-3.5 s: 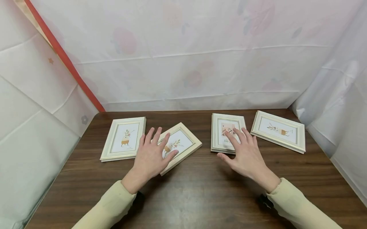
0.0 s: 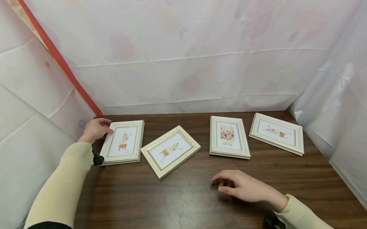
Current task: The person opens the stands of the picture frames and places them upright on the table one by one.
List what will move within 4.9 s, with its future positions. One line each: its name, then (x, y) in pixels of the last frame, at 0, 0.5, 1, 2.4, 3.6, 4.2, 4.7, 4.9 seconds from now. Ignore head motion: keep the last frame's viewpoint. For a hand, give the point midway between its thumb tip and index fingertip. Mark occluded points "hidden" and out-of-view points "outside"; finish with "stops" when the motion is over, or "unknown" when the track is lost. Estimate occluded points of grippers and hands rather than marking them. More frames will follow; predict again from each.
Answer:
white picture frame with deer print: (123, 142) (123, 141) (119, 140) (114, 140) (120, 132) (141, 135) (153, 144) (157, 147)
left hand: (106, 127) (104, 124) (98, 123) (87, 118) (90, 104) (114, 103) (131, 110) (136, 111)
right hand: (211, 186) (214, 178) (222, 165) (247, 156) (228, 171) (221, 168) (213, 162) (210, 159)

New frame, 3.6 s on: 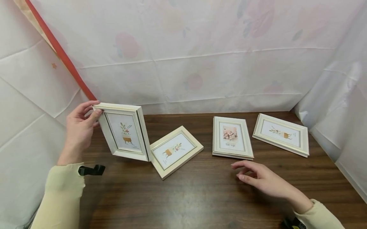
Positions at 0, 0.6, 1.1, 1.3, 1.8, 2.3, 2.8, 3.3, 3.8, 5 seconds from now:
white picture frame with deer print: (123, 132) (144, 135) (155, 144) (159, 147) (166, 154) (176, 157) (180, 159) (180, 159) (176, 161) (171, 158)
left hand: (94, 104) (118, 104) (134, 110) (139, 111) (152, 114) (161, 118) (166, 120) (164, 120) (162, 120) (153, 121)
right hand: (231, 172) (223, 168) (215, 163) (212, 160) (199, 158) (185, 157) (179, 158) (180, 159) (185, 156) (198, 158)

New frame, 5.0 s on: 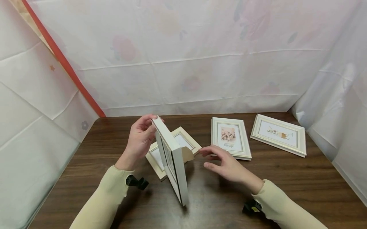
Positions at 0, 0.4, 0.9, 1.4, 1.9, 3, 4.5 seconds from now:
white picture frame with deer print: (169, 158) (164, 153) (149, 144) (127, 135) (116, 128) (123, 123) (122, 123)
left hand: (151, 122) (140, 120) (119, 116) (93, 112) (80, 111) (92, 107) (160, 129)
right hand: (196, 158) (210, 161) (222, 162) (235, 156) (231, 164) (225, 170) (233, 159)

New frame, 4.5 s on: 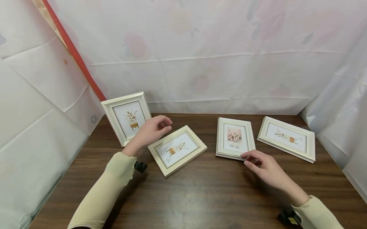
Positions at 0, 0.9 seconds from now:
left hand: (166, 126) (179, 126)
right hand: (238, 160) (230, 173)

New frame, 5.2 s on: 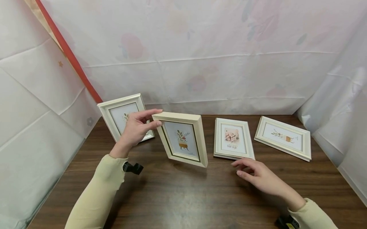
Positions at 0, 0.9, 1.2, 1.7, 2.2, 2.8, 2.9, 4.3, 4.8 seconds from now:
cream picture frame with deer print: (181, 139) (183, 160) (182, 162) (184, 166) (186, 166) (185, 166) (184, 167) (184, 167) (182, 153)
left hand: (157, 118) (160, 130) (161, 132) (164, 133) (167, 133) (166, 131) (165, 131) (164, 134) (156, 124)
right hand: (231, 169) (216, 174) (209, 173) (196, 163) (186, 161) (187, 161) (188, 159) (198, 154) (210, 154)

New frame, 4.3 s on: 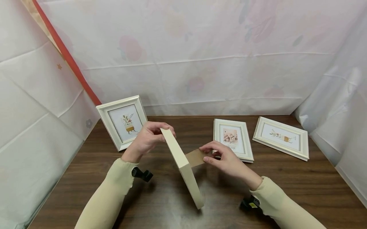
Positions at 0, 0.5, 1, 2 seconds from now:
cream picture frame with deer print: (183, 168) (181, 154) (180, 141) (182, 120)
left hand: (163, 135) (155, 125) (157, 118) (162, 100)
right hand: (197, 155) (209, 155) (219, 161) (222, 163)

